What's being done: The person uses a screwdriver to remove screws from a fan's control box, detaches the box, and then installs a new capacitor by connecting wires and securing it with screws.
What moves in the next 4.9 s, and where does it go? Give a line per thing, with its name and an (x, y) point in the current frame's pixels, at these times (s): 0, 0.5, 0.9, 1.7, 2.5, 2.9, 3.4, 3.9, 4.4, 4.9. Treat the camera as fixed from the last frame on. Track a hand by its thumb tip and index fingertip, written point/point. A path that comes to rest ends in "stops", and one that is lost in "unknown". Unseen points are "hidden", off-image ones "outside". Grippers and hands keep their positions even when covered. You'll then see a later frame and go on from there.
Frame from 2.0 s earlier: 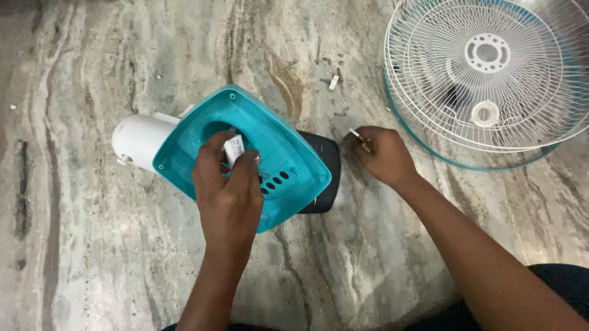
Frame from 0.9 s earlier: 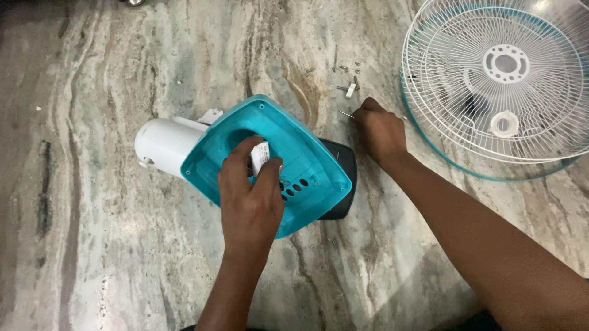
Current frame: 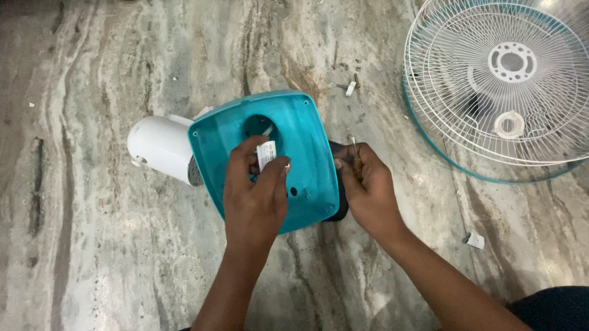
teal plastic fan base: (265, 162) (253, 162) (258, 156) (260, 152) (262, 151) (263, 150) stops
white cylindrical capacitor: (267, 154) (265, 148) (256, 146) (268, 160) (272, 161) (272, 160) (274, 158) stops
yellow-handled screwdriver: (357, 164) (346, 161) (351, 149) (332, 164) (322, 173) (328, 167) (329, 165) (328, 168) (326, 171) (328, 167)
left hand: (286, 165)/(285, 159) (284, 162)/(284, 153) (277, 162)/(274, 147) (275, 169)/(272, 142) (278, 168)/(271, 148) (278, 167)/(270, 145) (279, 168)/(273, 140) (281, 167)/(273, 139) (280, 166)/(273, 137) (280, 168)/(270, 135)
right hand: (339, 162)/(336, 160) (329, 159)/(329, 159) (331, 147)/(332, 146) (305, 171)/(305, 165) (299, 172)/(300, 164) (297, 174)/(296, 168) (299, 173)/(294, 164) (299, 176)/(296, 170) (297, 176)/(298, 169) (301, 174)/(303, 167)

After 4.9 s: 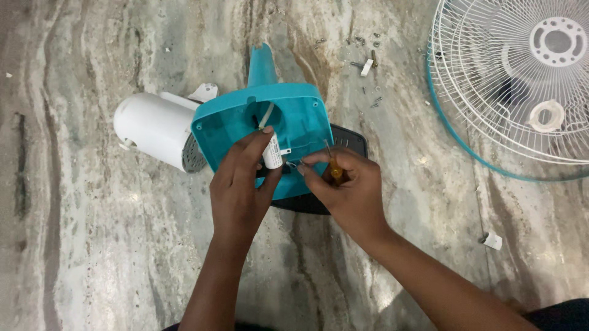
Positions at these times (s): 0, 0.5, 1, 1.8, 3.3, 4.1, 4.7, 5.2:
yellow-handled screwdriver: (334, 165) (335, 167) (326, 169) (318, 169) (321, 162) (316, 161) (311, 158) (313, 155)
right hand: (303, 172)/(306, 164) (305, 171)/(307, 163) (298, 169)/(299, 161) (295, 164)/(297, 155) (296, 160)/(300, 155) (292, 160)/(295, 152) (288, 158)/(293, 150) (290, 155)/(294, 150)

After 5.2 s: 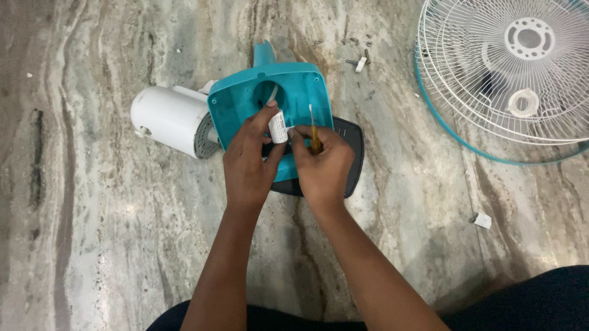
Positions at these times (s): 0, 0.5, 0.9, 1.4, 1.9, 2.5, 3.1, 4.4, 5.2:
yellow-handled screwdriver: (315, 134) (313, 134) (323, 142) (334, 146) (328, 150) (324, 151) (311, 144) stops
right hand: (294, 134)/(298, 131) (290, 133)/(303, 127) (329, 149)/(323, 137) (329, 153)/(326, 138) (321, 155)/(324, 142) (316, 159)/(322, 146) (314, 157)/(317, 146) (315, 161)/(318, 142) (313, 155)/(324, 142)

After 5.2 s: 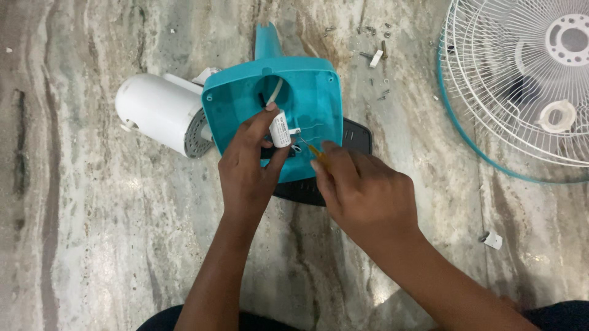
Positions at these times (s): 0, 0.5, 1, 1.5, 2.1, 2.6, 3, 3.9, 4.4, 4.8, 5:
right hand: (316, 165)/(329, 151) (318, 170)/(331, 164) (321, 166)/(331, 143) (315, 171)/(330, 165) (318, 177)/(327, 165) (320, 172)/(329, 151) (316, 169)/(331, 159) (315, 174)/(329, 159) (326, 167)/(333, 153) (319, 170)/(331, 161) (317, 168)/(332, 158)

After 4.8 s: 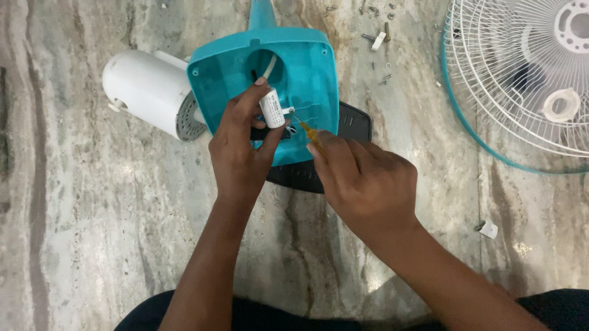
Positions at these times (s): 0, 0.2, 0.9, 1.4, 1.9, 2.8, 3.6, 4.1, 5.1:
teal plastic fan base: (266, 96) (267, 96) (267, 94) (266, 92) (282, 99) (289, 96) stops
white cylindrical capacitor: (272, 109) (273, 109) (273, 107) (280, 117) (296, 120) (305, 119) (308, 121) stops
yellow-handled screwdriver: (312, 135) (314, 133) (316, 133) (314, 128) (324, 125) (339, 128) (346, 132) (337, 122) (333, 121)
small metal screw: (292, 110) (292, 110) (292, 109) (290, 104) (305, 106) (314, 103) stops
left hand: (285, 116)/(264, 85) (285, 117)/(265, 85) (287, 115)/(265, 83) (214, 94)/(147, 59) (233, 105)/(231, 92) (247, 110)/(229, 81) (249, 114)/(231, 91) stops
right hand: (313, 148)/(325, 138) (311, 146)/(327, 135) (312, 145)/(336, 147) (312, 139)/(335, 142) (328, 138)/(336, 129) (339, 135)/(350, 130) (335, 137)/(345, 121) (336, 129)/(341, 127) (334, 129)/(341, 124)

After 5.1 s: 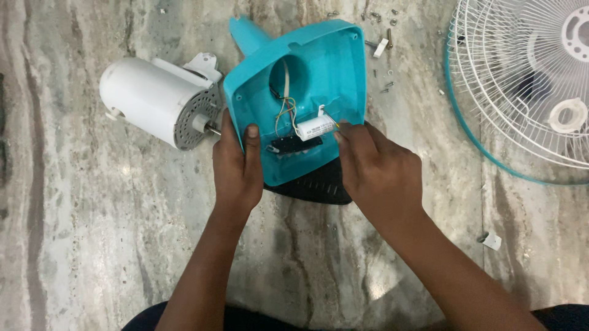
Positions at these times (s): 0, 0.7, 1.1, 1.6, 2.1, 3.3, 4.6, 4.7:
teal plastic fan base: (296, 100) (300, 102) (290, 97) (289, 98) (289, 100) (298, 100) (332, 113) (340, 116)
white cylindrical capacitor: (315, 128) (316, 127) (310, 121) (309, 122) (310, 124) (314, 122) (345, 119) (350, 118)
yellow-handled screwdriver: (338, 127) (341, 129) (333, 123) (353, 131) (346, 133) (338, 122) (372, 132) (377, 123)
left hand: (253, 120)/(237, 94) (256, 121)/(248, 108) (253, 120)/(231, 94) (289, 140)/(253, 103) (298, 142)/(253, 106) (306, 153)/(268, 110) (335, 175)/(299, 116) (340, 177)/(307, 123)
right hand: (338, 135)/(345, 130) (345, 128)/(347, 142) (340, 126)/(330, 135) (345, 132)/(342, 115) (339, 135)/(335, 114) (341, 130)/(331, 121) (330, 130)/(346, 112) (330, 128)/(352, 109)

